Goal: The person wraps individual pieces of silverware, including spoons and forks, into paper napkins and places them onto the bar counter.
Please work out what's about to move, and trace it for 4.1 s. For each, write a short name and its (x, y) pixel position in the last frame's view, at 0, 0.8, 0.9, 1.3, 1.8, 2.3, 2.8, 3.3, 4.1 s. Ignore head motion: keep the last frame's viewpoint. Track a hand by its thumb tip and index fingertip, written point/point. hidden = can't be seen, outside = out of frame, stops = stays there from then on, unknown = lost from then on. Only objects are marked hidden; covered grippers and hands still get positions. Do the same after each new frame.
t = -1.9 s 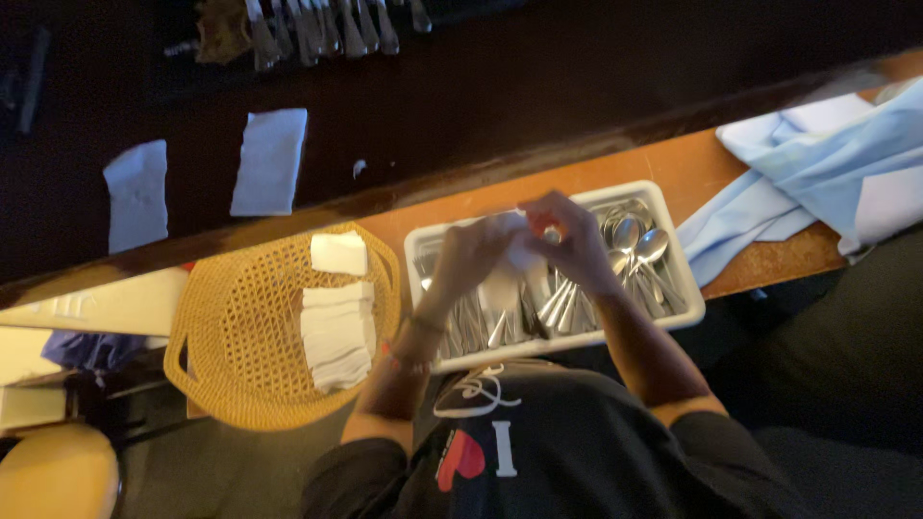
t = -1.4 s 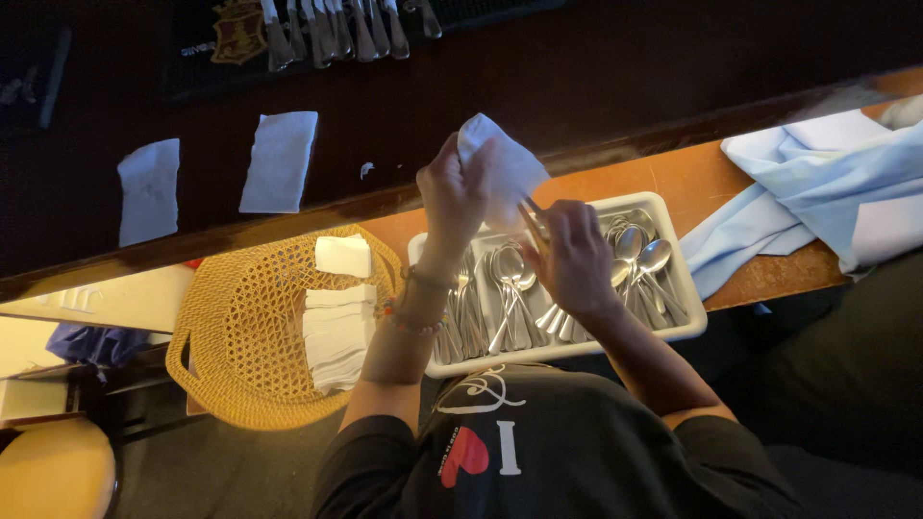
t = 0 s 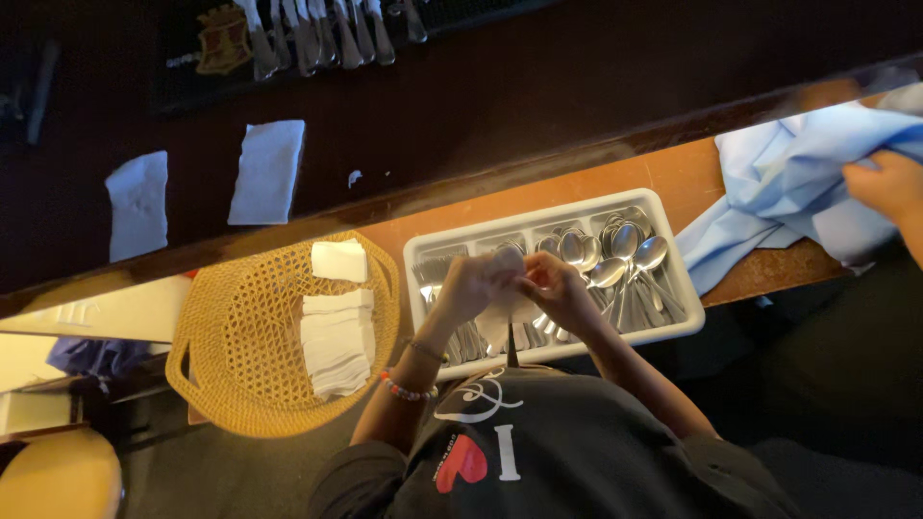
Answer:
metal spoon and fork set: (511, 324) (528, 294) (532, 263) (541, 252) (526, 242) (531, 236) (517, 235) (481, 248) (428, 273)
white paper napkin: (500, 296) (504, 262) (505, 237) (491, 223) (495, 235) (467, 227) (474, 227) (449, 224) (390, 245)
left hand: (512, 275)/(518, 266) (498, 238)/(509, 230) (507, 224)/(507, 216) (499, 217)/(503, 216) (501, 226)/(502, 219) (483, 224)/(482, 216) (485, 225)/(493, 219) (465, 220)/(461, 210) (430, 239)/(415, 223)
right hand: (522, 279)/(527, 271) (513, 251)/(523, 257) (517, 237)/(526, 240) (501, 247)/(507, 250) (512, 235)/(517, 232) (498, 261)/(492, 238) (503, 243)/(504, 240) (508, 288)/(502, 289) (468, 310)/(468, 302)

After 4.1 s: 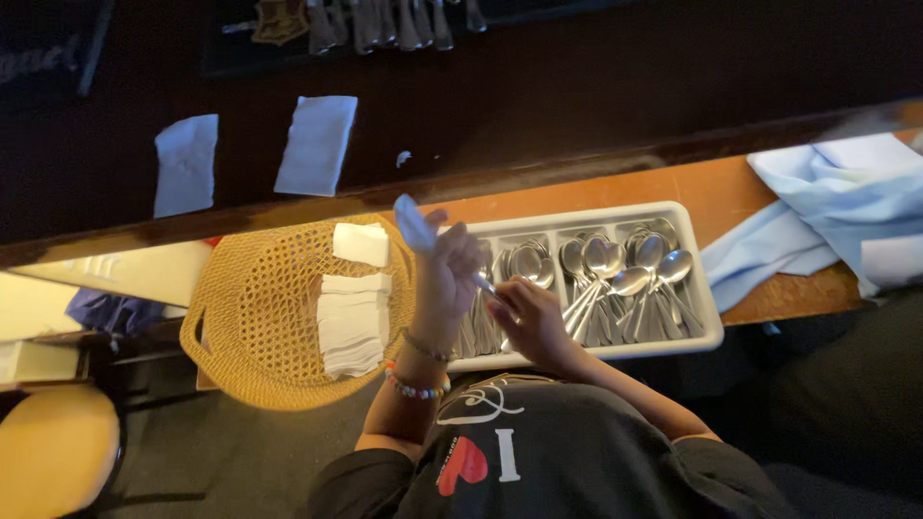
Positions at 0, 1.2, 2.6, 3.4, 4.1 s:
metal spoon and fork set: (454, 262) (476, 262) (500, 62) (351, 6) hidden
white paper napkin: (421, 231) (438, 225) outside outside hidden
left hand: (462, 228)/(447, 211) (496, 264)/(492, 271) (507, 29)/(502, 39) (370, 28)/(340, 29) (317, 143)/(312, 152)
right hand: (491, 303)/(491, 296) (526, 311)/(509, 312) (539, 190)/(577, 150) (527, 305)/(525, 287) (497, 332)/(491, 310)

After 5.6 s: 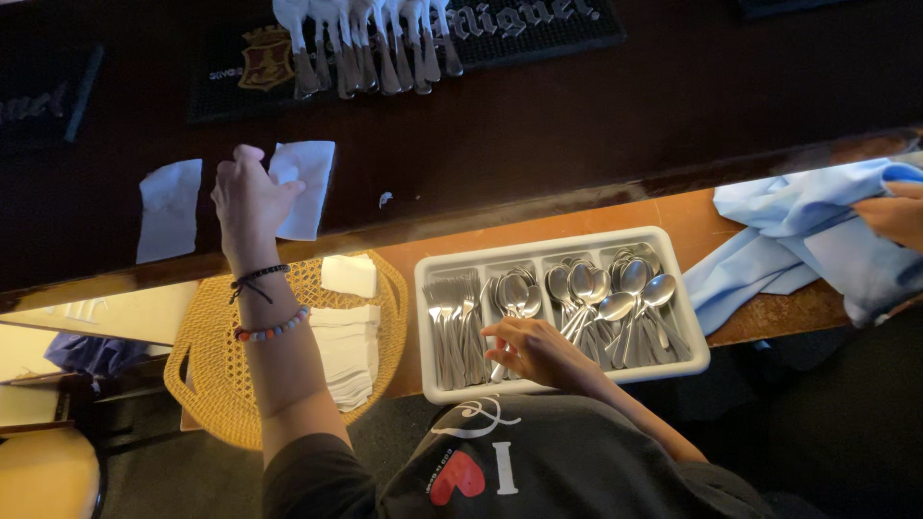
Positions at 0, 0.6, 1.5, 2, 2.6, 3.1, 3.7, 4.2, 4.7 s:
white paper napkin: (301, 187) (302, 173) (483, 136) (500, 129) (502, 127) (503, 135) (510, 128) (651, 46) (525, 107)
left hand: (301, 185)/(261, 160) (284, 179)/(268, 173) (511, 164)/(482, 133) (491, 171)/(477, 144) (506, 161)/(477, 132) (527, 193)/(486, 117) (535, 194)/(479, 113) (530, 167)/(509, 112) (486, 116)/(494, 109)
right hand: (492, 356)/(484, 335) (492, 354)/(485, 335) (514, 116)/(514, 119) (550, 93)/(545, 103) (555, 91)/(549, 97) (558, 102)/(568, 77) (570, 105)/(584, 83) (631, 57)/(669, 43) (578, 93)/(607, 70)

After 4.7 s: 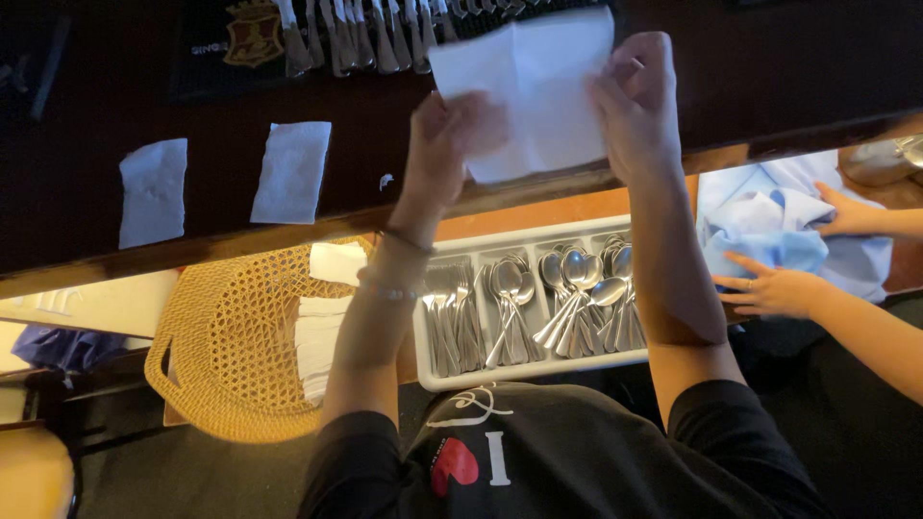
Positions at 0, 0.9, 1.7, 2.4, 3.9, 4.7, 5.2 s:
white paper napkin: (526, 95) (586, 76) (535, 117) (533, 124) (509, 132) stops
left hand: (484, 104)/(492, 97) (532, 214)/(512, 153) (516, 224)/(496, 165) (512, 232)/(492, 169) (308, 153)/(267, 148) (300, 164)/(264, 152) (301, 165)/(264, 157)
right hand: (579, 81)/(609, 57) (569, 38)/(575, 5) (559, 88)/(572, 86) (570, 90)/(599, 55) (479, 224)/(470, 158) (463, 246)/(450, 178) (452, 252)/(438, 186)

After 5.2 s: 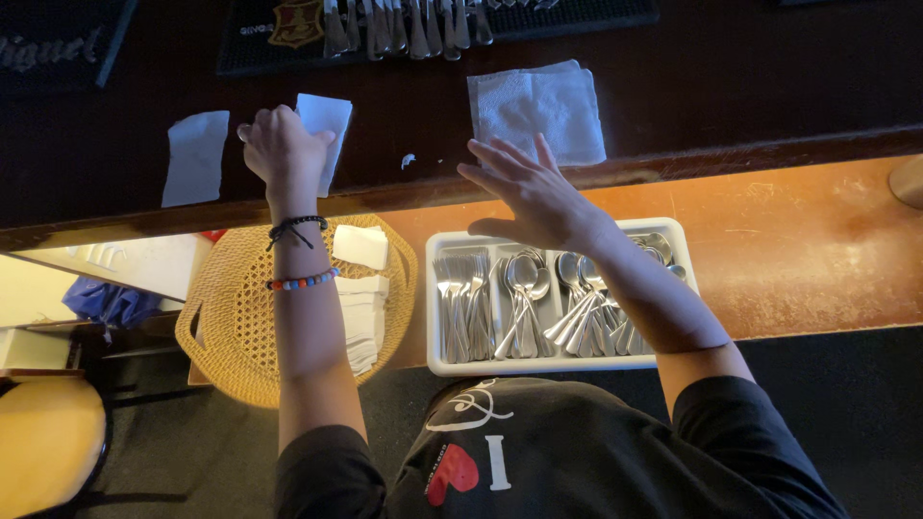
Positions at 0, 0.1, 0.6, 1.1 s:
white paper napkin: (322, 141) (322, 140) (320, 138) (331, 76)
left hand: (328, 138)/(292, 128) (329, 137)/(296, 129) (329, 131)/(296, 117) (306, 69)/(294, 81)
right hand: (471, 234)/(463, 167) (471, 234)/(463, 167) (470, 234)/(462, 167) (448, 162)/(441, 112)

